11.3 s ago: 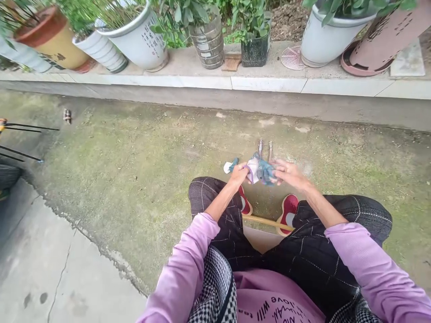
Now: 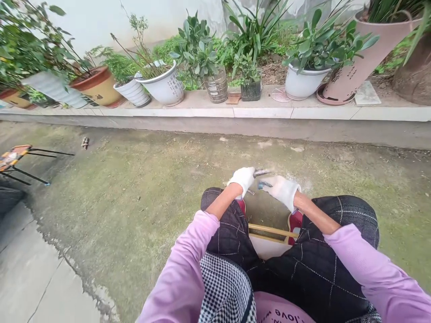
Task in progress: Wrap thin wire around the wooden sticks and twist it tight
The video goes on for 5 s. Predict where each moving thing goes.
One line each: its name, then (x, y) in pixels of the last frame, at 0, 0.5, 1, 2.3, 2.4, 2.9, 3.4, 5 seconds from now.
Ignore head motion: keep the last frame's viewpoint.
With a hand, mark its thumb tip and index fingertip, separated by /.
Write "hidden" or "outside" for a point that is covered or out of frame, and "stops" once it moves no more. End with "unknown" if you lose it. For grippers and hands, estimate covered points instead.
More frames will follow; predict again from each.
thicker wooden stick wrapped with wire: (253, 174) (255, 171) (262, 186) (263, 185) (260, 179) (264, 177) (258, 168) (263, 192)
left hand: (252, 176)/(253, 176) (259, 178)/(261, 175) (264, 190)/(261, 188) (262, 190)/(262, 191) (264, 186)/(263, 188) (273, 188)/(270, 191) (266, 175)/(263, 177) (257, 199)/(258, 200)

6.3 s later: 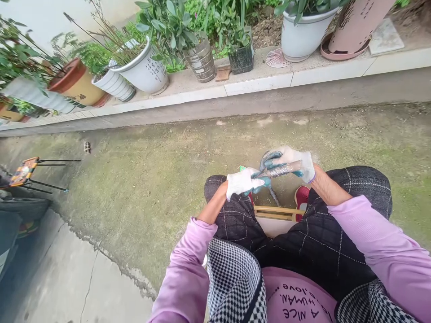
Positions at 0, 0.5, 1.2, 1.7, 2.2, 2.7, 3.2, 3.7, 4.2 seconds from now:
wooden stick wrapped with wire: (273, 196) (283, 195) hidden hidden hidden hidden (283, 191) (280, 191) hidden
thicker wooden stick wrapped with wire: (271, 173) (269, 183) (248, 167) (264, 167) (247, 158) (263, 168) (248, 181) (242, 176) (243, 174)
left hand: (267, 184)/(266, 189) (267, 197)/(256, 195) (253, 169)/(264, 169) (272, 175)/(266, 167) (266, 162)/(255, 162) (284, 170)/(270, 173) (262, 172)/(260, 174) (266, 173)/(254, 172) (261, 172)/(250, 166)
right hand: (263, 168)/(263, 169) (268, 171)/(268, 174) (273, 162)/(276, 174) (285, 155)/(266, 165) (269, 178)/(249, 162) (261, 168)/(254, 153) (268, 173)/(261, 174) (267, 176)/(261, 176) (270, 177)/(260, 171)

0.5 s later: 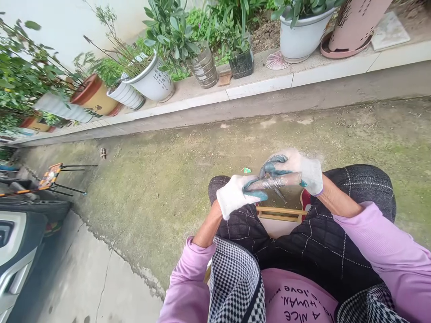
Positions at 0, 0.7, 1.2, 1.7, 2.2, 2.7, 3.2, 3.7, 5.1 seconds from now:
thicker wooden stick wrapped with wire: (267, 183) (244, 167) (260, 168) (244, 159) (259, 169) (244, 180) (239, 177) stops
left hand: (265, 197)/(255, 195) (247, 169)/(261, 169) (267, 175)/(264, 168) (262, 162)/(252, 163) (280, 169)/(267, 173) (256, 172)/(257, 174) (261, 173)/(251, 172) (256, 172)/(247, 167) (258, 174)/(249, 173)
right hand: (265, 171)/(266, 174) (266, 162)/(272, 174) (277, 155)/(262, 165) (264, 177)/(246, 163) (261, 168)/(253, 154) (264, 173)/(258, 174) (263, 176)/(259, 176) (267, 177)/(258, 172) unknown

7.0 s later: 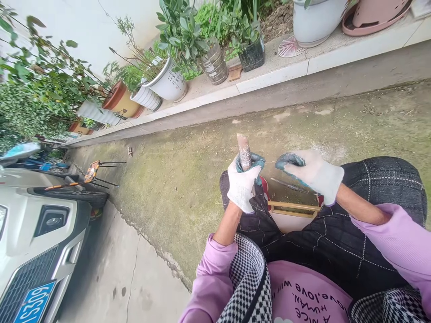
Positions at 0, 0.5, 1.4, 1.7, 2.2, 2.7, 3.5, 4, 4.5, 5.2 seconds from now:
wooden stick wrapped with wire: (286, 185) (284, 182) (294, 167) (282, 169) (295, 177) hidden hidden (289, 174) (288, 164) (272, 154)
thicker wooden stick wrapped with wire: (246, 163) (240, 160) (262, 161) (267, 146) (262, 141) (271, 147) (264, 146) (270, 165) (261, 146) (261, 140)
left hand: (265, 163)/(257, 161) (255, 159)/(251, 153) (265, 163)/(267, 162) (267, 148)/(268, 148) (269, 145)/(270, 145) (274, 155)/(275, 154) (270, 150)/(271, 147) (271, 171)/(272, 170) (264, 151)/(265, 152) (274, 142)/(274, 139)
right hand: (278, 164)/(280, 171) (284, 165)/(282, 167) (284, 143)/(287, 148) (277, 155)/(280, 161) (277, 152)/(277, 158) unknown

